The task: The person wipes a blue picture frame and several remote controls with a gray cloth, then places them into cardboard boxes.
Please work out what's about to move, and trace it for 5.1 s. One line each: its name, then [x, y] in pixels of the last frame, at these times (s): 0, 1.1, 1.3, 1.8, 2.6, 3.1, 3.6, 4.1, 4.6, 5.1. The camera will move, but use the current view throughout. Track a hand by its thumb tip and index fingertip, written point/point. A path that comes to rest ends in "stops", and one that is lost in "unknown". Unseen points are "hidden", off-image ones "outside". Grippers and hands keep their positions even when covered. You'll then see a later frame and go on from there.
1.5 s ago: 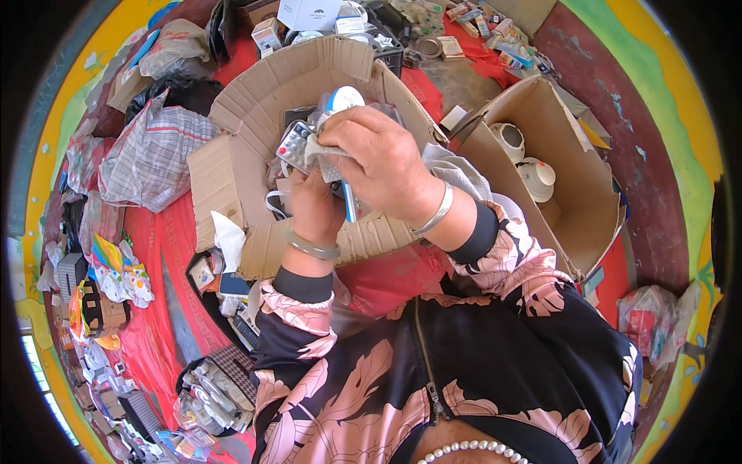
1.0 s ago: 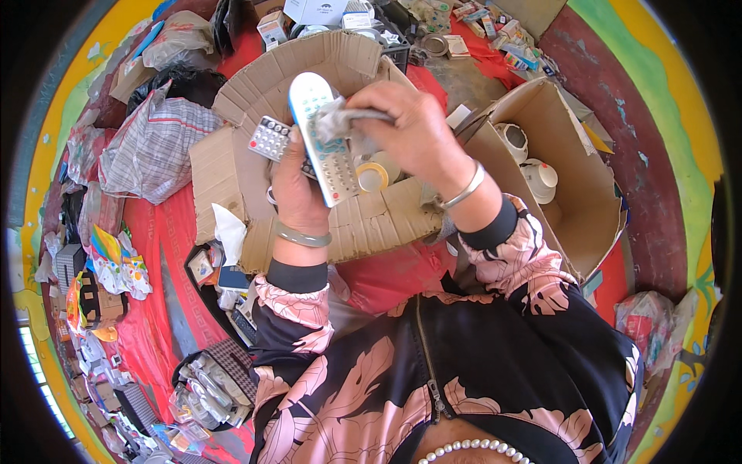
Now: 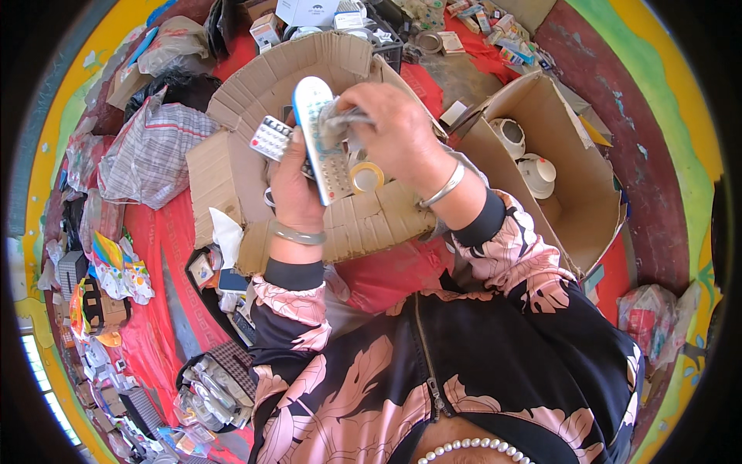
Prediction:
white and blue remote control: [321, 140] [314, 142] [320, 137] [300, 142] [307, 142] [302, 141] [295, 135] [282, 140] [271, 136] [269, 138]
small silver and black remote control: [279, 143] [271, 147] [274, 144] [258, 150] [265, 150] [264, 146] [255, 147] [245, 150] [235, 150] [233, 154]
thin dirty wet wipe: [336, 123] [313, 129] [302, 147] [334, 131] [298, 152] [333, 101] [299, 190] [370, 176] [394, 184] [366, 239]
left hand: [294, 134]/[305, 114] [281, 137]/[299, 116] [288, 142]/[305, 124] [273, 137]/[287, 115] [277, 139]/[289, 117] [271, 135]/[292, 114] [265, 139]/[287, 114] [248, 137]/[268, 108] [239, 137]/[258, 109] [237, 138]/[254, 113]
right hand: [359, 119]/[349, 108] [329, 147]/[322, 134] [318, 163]/[307, 151] [347, 143]/[335, 132] [327, 169]/[311, 161] [362, 110]/[346, 98] [331, 187]/[316, 186] [399, 155]/[368, 140] [405, 156]/[401, 150] [375, 277]/[374, 256]

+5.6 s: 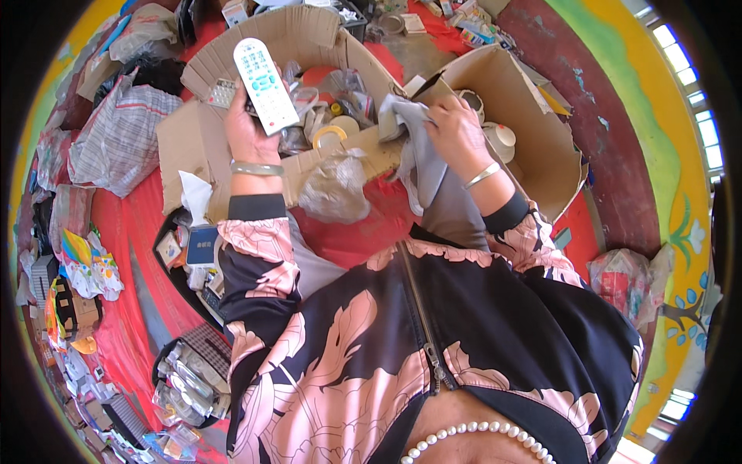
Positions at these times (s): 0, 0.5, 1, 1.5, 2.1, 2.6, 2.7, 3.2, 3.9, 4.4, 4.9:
white and blue remote control: [265, 86] [258, 88] [262, 88] [291, 74] [308, 80] [322, 86] [324, 87] [289, 78] [308, 79] [294, 87] [303, 85]
small silver and black remote control: [227, 95] [220, 98] [223, 96] [251, 74] [246, 64] [274, 67] [280, 66] [247, 71] [262, 71] [250, 75] [259, 71]
thin dirty wet wipe: [335, 188] [325, 170] [339, 171] stops
gray knitted cloth: [415, 145] [411, 132] [411, 132] [445, 18] [299, 34] [320, 31] [330, 31] [328, 4] [331, 5] [299, 23] [335, 21]
left hand: [236, 84]/[256, 65] [230, 84]/[251, 66] [232, 86]/[256, 63] [262, 68]/[289, 50] [267, 70]/[288, 56] [299, 78]/[302, 64] [300, 73]/[305, 58] [263, 64]/[290, 51] [278, 65]/[304, 53] [266, 69]/[286, 55] [275, 66]/[295, 56]
right hand: [424, 129]/[426, 115] [337, 124]/[333, 119] [428, 134]/[433, 120] [480, 11]/[452, 10] [285, 50]/[300, 2] [333, 16]/[329, 15] [349, 10]/[341, 12] [351, 7]/[332, 4] [344, 6]/[327, 9] [296, 47]/[280, 29] [329, 17]/[312, 7]

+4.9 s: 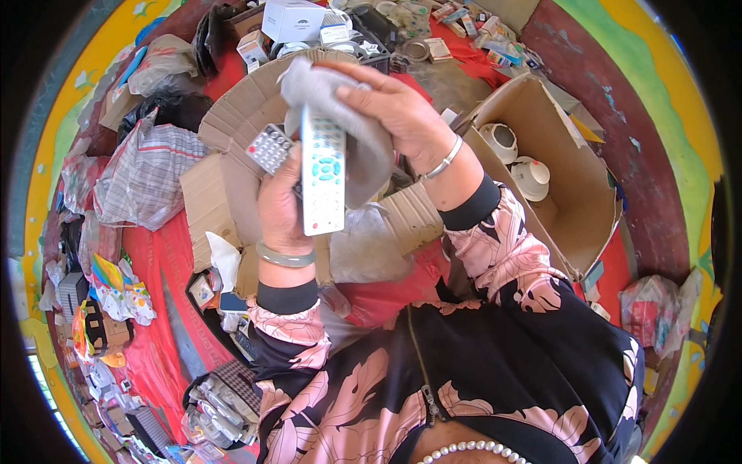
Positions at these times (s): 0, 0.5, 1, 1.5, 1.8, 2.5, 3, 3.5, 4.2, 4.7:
white and blue remote control: [323, 166] [332, 175] [321, 167] [337, 182] [342, 180] [327, 176] [302, 162] [280, 157] [233, 164] [265, 157]
small silver and black remote control: [274, 152] [287, 155] [272, 151] [292, 151] [296, 149] [285, 152] [253, 153] [234, 164] [195, 186] [219, 173]
gray knitted cloth: [345, 118] [354, 132] [346, 121] [359, 140] [362, 140] [366, 135] [337, 88] [272, 147] [320, 152] [276, 166]
left hand: [290, 148]/[312, 128] [302, 154]/[329, 143] [287, 147]/[310, 130] [318, 153]/[328, 137] [322, 152]/[333, 141] [298, 154]/[327, 141] [272, 153]/[294, 127] [246, 155]/[263, 134] [199, 167]/[211, 135] [232, 156]/[241, 130]
right hand: [343, 87]/[324, 69] [353, 127]/[319, 102] [341, 112]/[322, 80] [349, 144]/[327, 114] [356, 142]/[331, 119] [373, 138]/[341, 102] [369, 104]/[347, 78] [310, 179]/[270, 157] [344, 158]/[318, 137] [309, 180]/[273, 175]

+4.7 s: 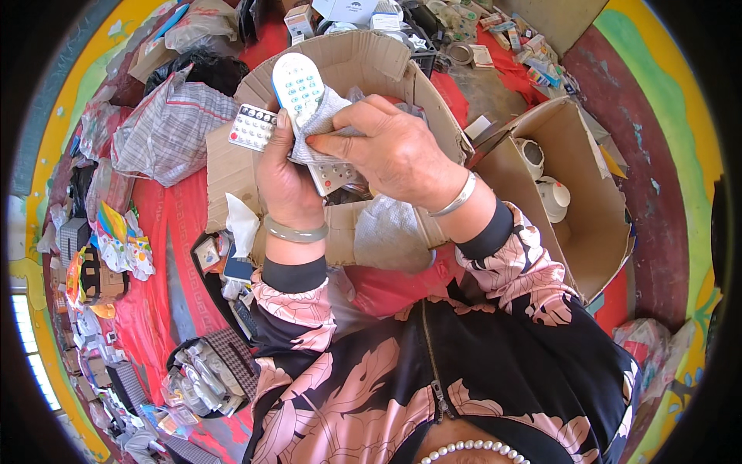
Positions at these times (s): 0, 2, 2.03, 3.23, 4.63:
white and blue remote control: [311, 123] [274, 132] [273, 132] [285, 120] [304, 103]
small silver and black remote control: [260, 130] [236, 147] [234, 147] [254, 143] [271, 129]
gray knitted cloth: [322, 133] [306, 154] [304, 154] [329, 155] [372, 175]
left hand: [278, 115]/[290, 92] [243, 123]/[261, 108] [242, 124]/[259, 110] [249, 121]/[272, 102] [284, 109]/[296, 83]
right hand: [354, 154]/[320, 141] [320, 169]/[297, 141] [320, 171]/[295, 144] [334, 135]/[330, 125] [371, 97]/[348, 107]

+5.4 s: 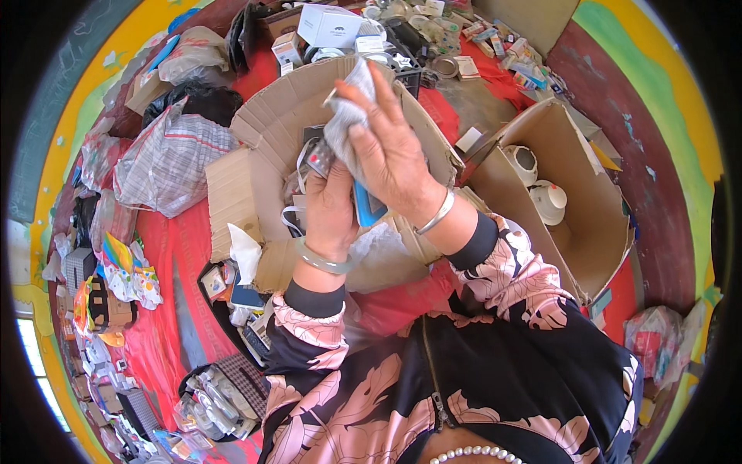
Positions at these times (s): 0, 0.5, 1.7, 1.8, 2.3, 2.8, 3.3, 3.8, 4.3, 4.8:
white and blue remote control: [365, 174] [376, 129] [376, 132] [315, 114] [246, 378] [232, 323] [228, 309] [226, 314] [219, 318] hidden
small silver and black remote control: [322, 158] [355, 159] [368, 177] [299, 175] [239, 384] [229, 342] [224, 306] [220, 320] [215, 336] [257, 181]
gray knitted cloth: [350, 122] [406, 142] [429, 150] [436, 143] [442, 149] [431, 163] [427, 164] [420, 168] [447, 154] [434, 102]
left hand: [338, 156]/[344, 130] [380, 170]/[351, 126] [337, 175]/[331, 137] [288, 181]/[252, 157] [238, 374]/[240, 374] [234, 320]/[231, 326] [235, 309]/[228, 316] [239, 322]/[237, 320] [198, 341]/[205, 329] [217, 171]/[254, 139]
right hand: [353, 130]/[344, 93] [430, 71]/[387, 75] [449, 75]/[428, 67] [480, 49]/[458, 44] [465, 56]/[449, 53] [442, 75]/[428, 70] [426, 82]/[414, 78] [412, 88]/[403, 86] [469, 66]/[449, 60] [516, 47]/[481, 27]

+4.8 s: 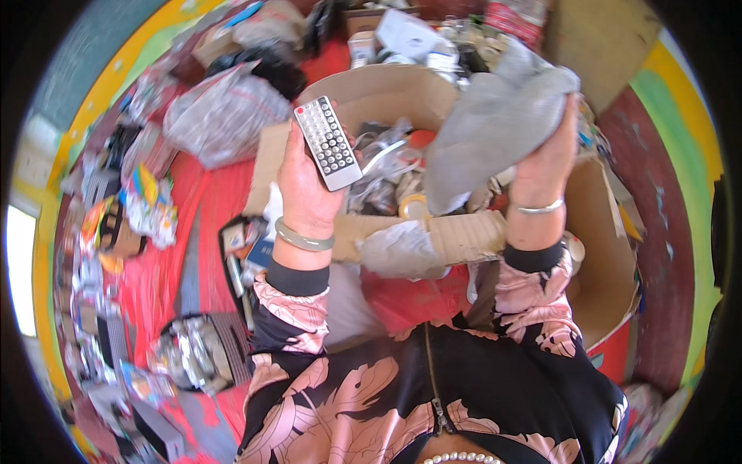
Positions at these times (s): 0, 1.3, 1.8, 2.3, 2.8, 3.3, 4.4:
small silver and black remote control: [328, 143] [427, 127] [439, 161] [463, 143] [404, 125] hidden [410, 139]
gray knitted cloth: [496, 125] [493, 165] [454, 166] [478, 170] [486, 161] [430, 162] [462, 165]
left hand: [297, 121]/[337, 107] [442, 143]/[427, 106] [459, 173]/[458, 140] [455, 168]/[458, 120] [369, 112]/[408, 98] [434, 152]/[441, 135] [396, 125]/[413, 126]
right hand: [574, 98]/[550, 74] [533, 113]/[510, 111] [454, 128]/[459, 117] [498, 114]/[474, 109] [520, 113]/[492, 105] [439, 141]/[439, 124] [505, 125]/[483, 118]

